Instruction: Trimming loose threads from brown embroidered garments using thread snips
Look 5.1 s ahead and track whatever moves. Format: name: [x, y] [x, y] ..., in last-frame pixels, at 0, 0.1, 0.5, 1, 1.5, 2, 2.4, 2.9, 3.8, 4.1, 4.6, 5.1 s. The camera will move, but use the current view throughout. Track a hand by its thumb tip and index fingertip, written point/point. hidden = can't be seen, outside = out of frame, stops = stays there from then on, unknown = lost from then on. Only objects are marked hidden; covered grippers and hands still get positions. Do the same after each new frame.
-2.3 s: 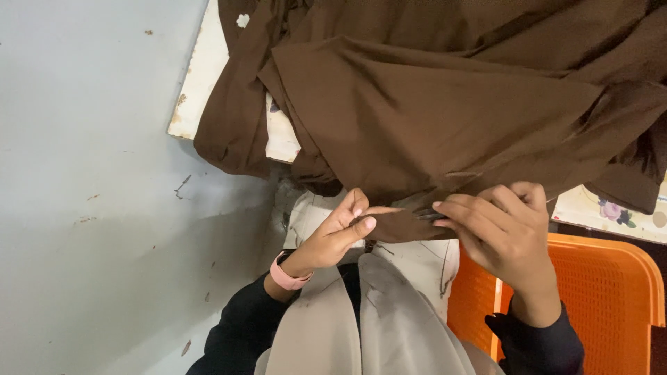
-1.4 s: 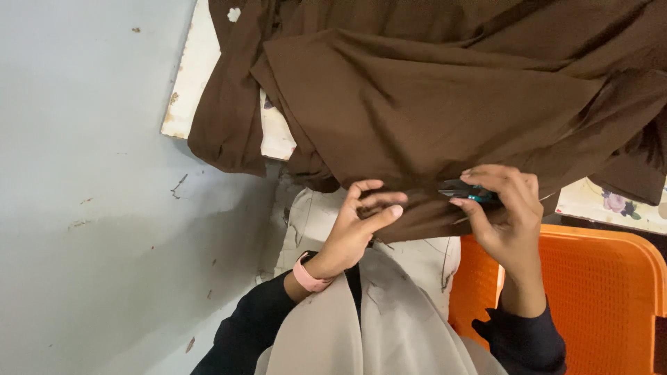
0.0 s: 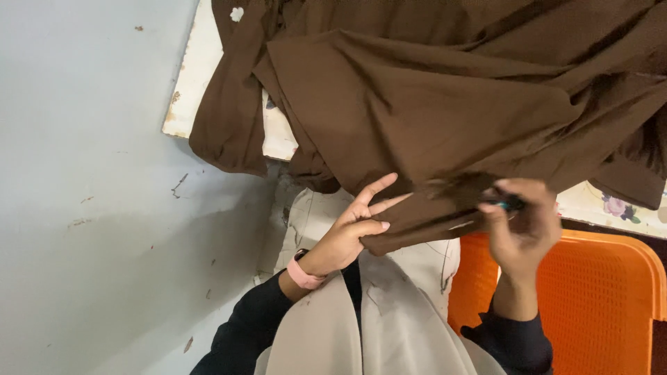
black and teal thread snips: [504, 202] [510, 205] [490, 222] [448, 210] [448, 209] [444, 212] [452, 210] outside [521, 17] [542, 162] [418, 230] [421, 231]
brown garment with white embroidered flowers: [432, 115] [433, 114] [435, 117] [436, 117] [434, 118] [434, 119] [436, 121] [450, 86] [445, 87] [442, 96] [445, 97] [447, 99]
left hand: [387, 223]/[404, 192] [388, 224]/[398, 174] [381, 230]/[393, 171] [384, 233]/[399, 171] [378, 233]/[394, 171] [378, 233]/[393, 172] [391, 242]/[390, 196] outside [383, 201]/[370, 200] [380, 203]/[386, 180] [392, 205]/[394, 177] [397, 208]/[397, 181]
right hand: [486, 198]/[504, 189] [477, 206]/[500, 185] [456, 217]/[474, 201] [444, 207]/[446, 203] [441, 212]/[448, 204] [436, 213]/[442, 205] [432, 190]/[436, 185] outside [497, 14]/outside [501, 146]/[540, 118] [412, 227]/[421, 224] [416, 228]/[423, 225]

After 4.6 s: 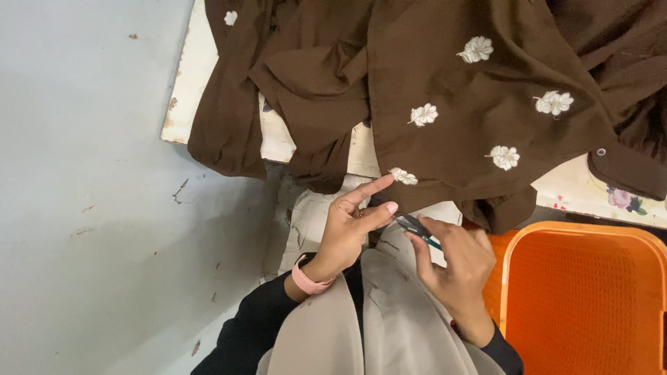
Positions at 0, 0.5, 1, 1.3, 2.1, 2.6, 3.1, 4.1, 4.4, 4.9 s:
black and teal thread snips: [419, 231] [423, 232] [438, 233] [448, 226] [454, 206] [457, 208] [453, 221] [552, 198] [480, 151] [470, 125]
brown garment with white embroidered flowers: [443, 96] [444, 98] [444, 97] [445, 101] [459, 94] [462, 93] [464, 95] [423, 79] [415, 79] [397, 79]
left hand: [393, 206]/[394, 178] [397, 210]/[396, 181] [398, 212]/[390, 181] [409, 223]/[409, 199] [418, 200]/[419, 194] [417, 198]/[416, 190] [407, 189]/[414, 192] [154, 158]/[129, 143] [175, 155]/[140, 153] [181, 174]/[147, 171]
right hand: [413, 228]/[422, 225] [418, 229]/[425, 225] [420, 229]/[433, 221] [422, 213]/[420, 214] [444, 204]/[452, 198] [449, 200]/[458, 204] [441, 214]/[446, 210] [539, 157]/[542, 158] [488, 107]/[490, 121] [498, 104]/[481, 86]

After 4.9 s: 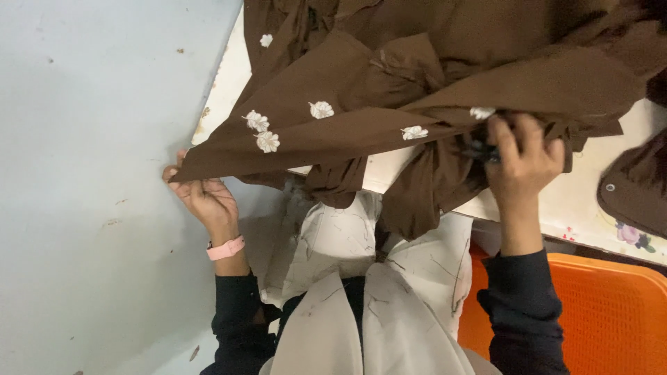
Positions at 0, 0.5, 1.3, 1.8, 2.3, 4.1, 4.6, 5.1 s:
black and teal thread snips: [483, 153] [607, 158] hidden hidden hidden outside [629, 120] [542, 127]
brown garment with white embroidered flowers: [417, 106] [441, 108] [480, 135] hidden hidden [561, 305] stops
brown garment with white embroidered flowers: hidden hidden hidden [533, 20] [533, 20] [502, 158] [456, 108] [465, 77]
left hand: [206, 179]/[177, 173] [156, 165]/[130, 172] [214, 161]/[201, 162] [270, 140]/[244, 132] [301, 129]/[285, 118] [329, 131]/[321, 127] outside [294, 158]/[294, 162]
right hand: [511, 136]/[495, 118] [604, 124]/[583, 118] [605, 65]/[615, 52] unknown

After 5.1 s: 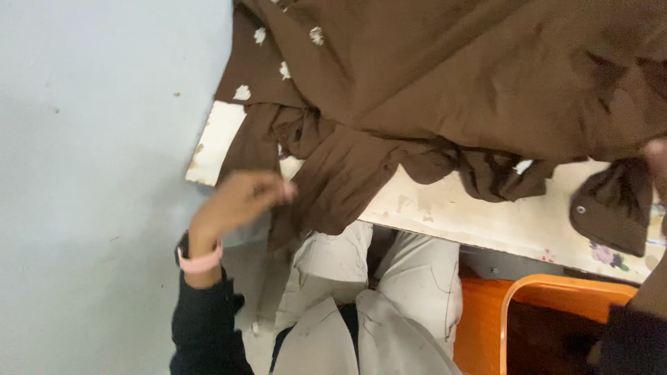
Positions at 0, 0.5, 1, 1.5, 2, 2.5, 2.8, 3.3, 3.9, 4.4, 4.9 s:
black and teal thread snips: [512, 158] [441, 165] [421, 146] [410, 182] [386, 170] [418, 180] [423, 182] [417, 196] hidden hidden [483, 221]
brown garment with white embroidered flowers: [441, 112] [447, 89] [420, 78] [417, 83] [414, 86] [426, 91] [435, 95] [434, 97] [467, 101] [503, 75] [521, 83]
left hand: [285, 190]/[285, 194] [303, 240]/[290, 235] [304, 154]/[289, 138] [347, 165]/[309, 129] [357, 176]/[321, 135] [357, 177]/[326, 137] [348, 172]/[328, 142] [349, 173]/[331, 145] [357, 202]/[333, 201] [356, 189]/[347, 177] [413, 205]/[406, 176]

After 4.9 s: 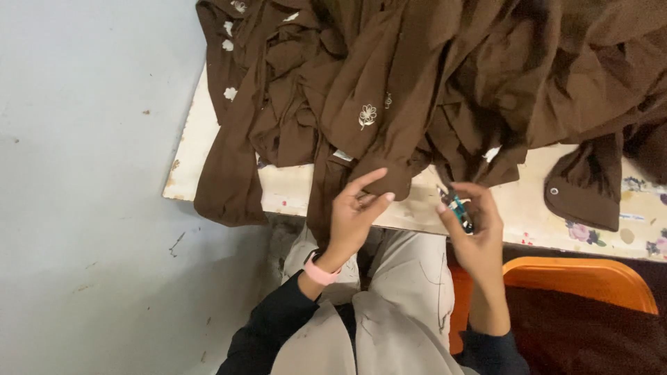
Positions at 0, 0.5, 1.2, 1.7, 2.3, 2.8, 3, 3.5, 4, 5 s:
black and teal thread snips: [457, 209] [420, 219] [406, 223] [426, 240] [421, 244] [417, 223] [413, 219] [422, 218] [411, 271] [437, 218]
brown garment with white embroidered flowers: [479, 73] [477, 80] [470, 82] [462, 83] stops
left hand: [390, 200]/[381, 172] [374, 215]/[362, 185] [371, 217]/[366, 193] [371, 219]/[363, 190] [359, 215]/[350, 180] [369, 221]/[359, 185] [369, 222]/[358, 185] [371, 217]/[360, 185] [372, 213]/[359, 181] [375, 223]/[367, 191]
right hand: [438, 206]/[453, 186] [405, 218]/[412, 206] [382, 213]/[390, 220] [398, 220]/[395, 224] [396, 252]/[400, 245] [406, 216]/[411, 207] [403, 215]/[408, 204] [406, 216]/[418, 200] [384, 265]/[387, 260] [405, 206]/[404, 208]

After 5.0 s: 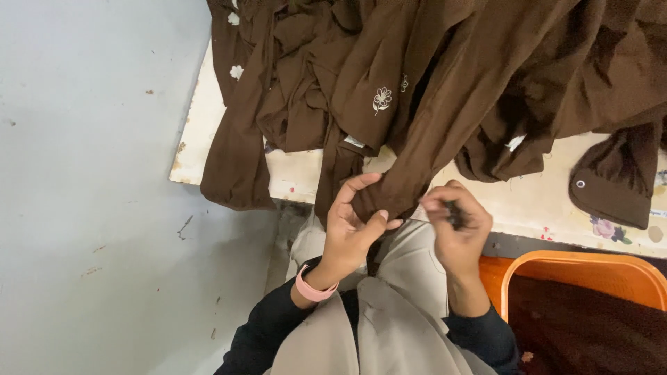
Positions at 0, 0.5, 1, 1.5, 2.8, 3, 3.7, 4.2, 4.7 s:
black and teal thread snips: [453, 214] [422, 213] [440, 214] [452, 224] [449, 225] [427, 225] [429, 218] [431, 221] [438, 219]
left hand: [385, 215]/[378, 180] [377, 215]/[371, 180] [375, 214]/[368, 181] [367, 209]/[367, 174] [381, 211]/[388, 195] [385, 213]/[389, 196] [387, 224]/[392, 201] [392, 223]/[395, 200] [379, 214]/[384, 204]
right hand: [419, 199]/[417, 201] [411, 212]/[421, 202] [417, 208]/[427, 195] [424, 208]/[422, 215] [422, 217]/[446, 201] [407, 222]/[422, 210] [412, 219]/[425, 204] [411, 216]/[424, 208] [419, 216]/[429, 207]

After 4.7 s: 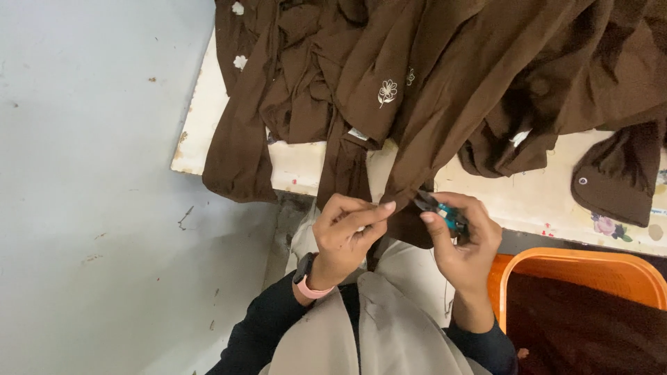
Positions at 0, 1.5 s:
black and teal thread snips: [443, 213] [434, 246]
left hand: [384, 206]/[390, 196] [402, 228]/[395, 183]
right hand: [424, 209]/[434, 200] [415, 213]/[417, 214]

